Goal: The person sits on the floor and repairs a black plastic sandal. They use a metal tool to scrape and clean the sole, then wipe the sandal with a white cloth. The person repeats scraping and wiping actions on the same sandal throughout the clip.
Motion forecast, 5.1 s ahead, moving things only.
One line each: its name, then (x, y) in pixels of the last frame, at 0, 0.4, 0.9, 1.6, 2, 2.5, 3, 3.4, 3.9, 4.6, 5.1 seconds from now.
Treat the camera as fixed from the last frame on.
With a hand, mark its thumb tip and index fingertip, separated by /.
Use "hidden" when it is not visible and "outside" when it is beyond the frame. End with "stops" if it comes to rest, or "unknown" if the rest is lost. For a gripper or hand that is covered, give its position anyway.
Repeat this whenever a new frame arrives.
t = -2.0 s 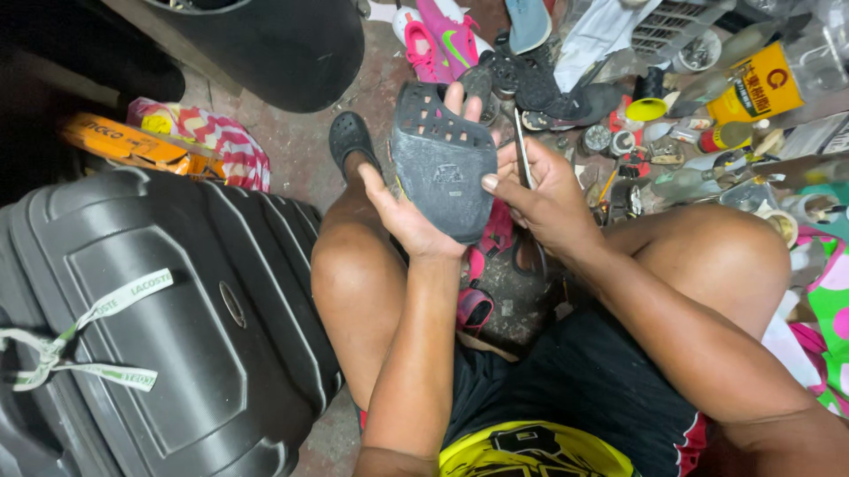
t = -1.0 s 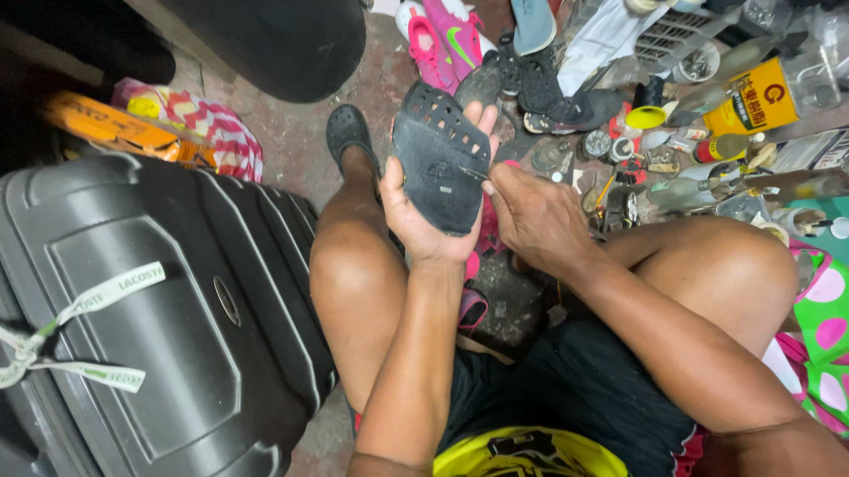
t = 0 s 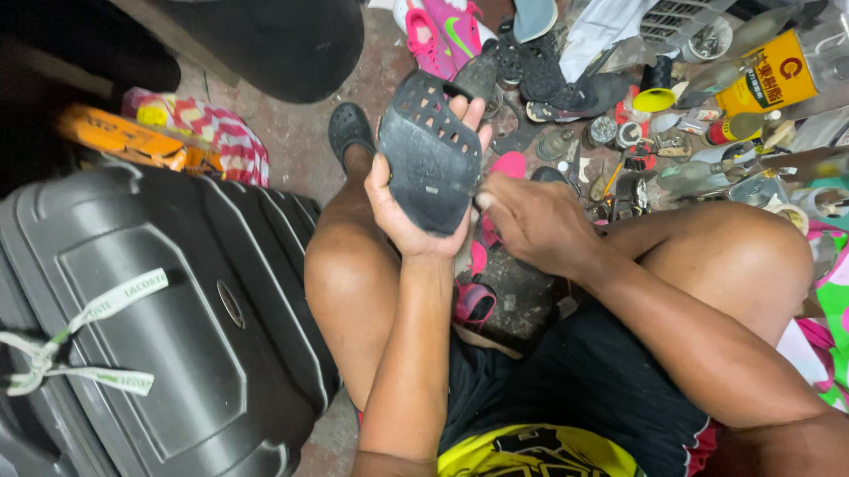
black perforated plastic sandal piece: (430, 155) (430, 152) (451, 134) (521, 108) (519, 113) (483, 114) (498, 206) (523, 271) (527, 242) (610, 260) (620, 281)
long metal scraping tool: (479, 199) (506, 181) (542, 157) (615, 108) (611, 109) (566, 119) (667, 163) (619, 206) (646, 188) (794, 282) (796, 290)
left hand: (375, 158)/(427, 97) (374, 159)/(428, 91) (448, 157)/(439, 90) (481, 162)/(475, 111) (469, 159)/(468, 112) (462, 145)/(442, 94) (459, 192)/(472, 155) (469, 275)/(514, 211) (507, 240)/(528, 219) (609, 267)/(615, 241) (624, 269)/(630, 231)
right hand: (487, 197)/(496, 196) (488, 210)/(489, 208) (499, 167)/(516, 165) (577, 107)/(595, 101) (569, 112)/(586, 106) (523, 126)/(538, 119) (612, 172)/(611, 148) (555, 229)/(567, 219) (643, 196)/(630, 199) (683, 267)/(705, 265) (693, 279)/(698, 266)

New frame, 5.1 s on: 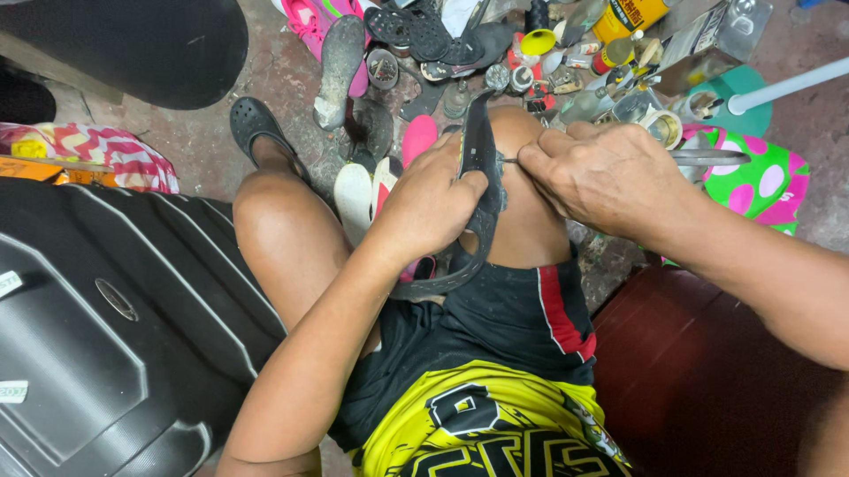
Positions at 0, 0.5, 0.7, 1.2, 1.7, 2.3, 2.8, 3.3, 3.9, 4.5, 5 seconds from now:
black perforated plastic sandal piece: (483, 189) (484, 165) (486, 182) (473, 172) (483, 165) (497, 130) (495, 135) (497, 139) (488, 148) (481, 164) (489, 164)
long metal scraping tool: (618, 159) (617, 153) (621, 156) (567, 149) (534, 144) (579, 141) (590, 140) (592, 153) (594, 161) (595, 206) (608, 212)
left hand: (479, 175)/(483, 143) (491, 160)/(490, 140) (490, 159)/(487, 146) (463, 163)/(471, 165) (471, 170)/(468, 120) (477, 140)/(499, 88) (481, 136)/(496, 95) (477, 144)/(493, 101) (478, 157)/(480, 108) (486, 167)/(476, 118) (492, 167)/(485, 119)
right hand: (543, 173)/(544, 160) (536, 171)/(543, 161) (546, 172)/(544, 160) (544, 158)/(555, 147) (527, 152)/(538, 139) (518, 168)/(537, 155) (518, 167)/(542, 157) (519, 178)/(537, 167) (525, 178)/(552, 173) (521, 196)/(541, 194) (526, 201)/(547, 199)

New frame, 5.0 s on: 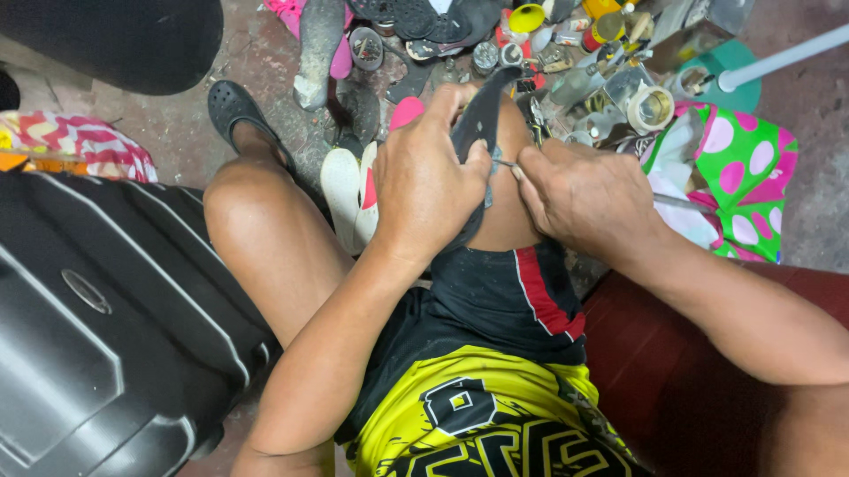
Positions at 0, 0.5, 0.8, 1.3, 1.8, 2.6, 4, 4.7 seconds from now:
black perforated plastic sandal piece: (478, 138) (481, 138) (478, 139) (483, 137) (482, 138) (438, 115) (481, 114) (463, 109)
long metal scraping tool: (602, 186) (604, 189) (604, 187) (610, 185) (611, 184) (543, 161) (596, 196) (605, 190)
left hand: (481, 141)/(473, 88) (485, 144)/(480, 90) (486, 144)/(479, 92) (484, 145)/(479, 92) (484, 145)/(483, 90) (449, 98)/(425, 56) (480, 169)/(446, 83) (477, 168)/(447, 102)
right hand: (518, 178)/(539, 174) (517, 186)/(539, 181) (519, 178)/(542, 177) (522, 178)/(544, 176) (528, 173)/(549, 165) (508, 174)/(505, 169) (518, 176)/(537, 179) (525, 171)/(547, 175)

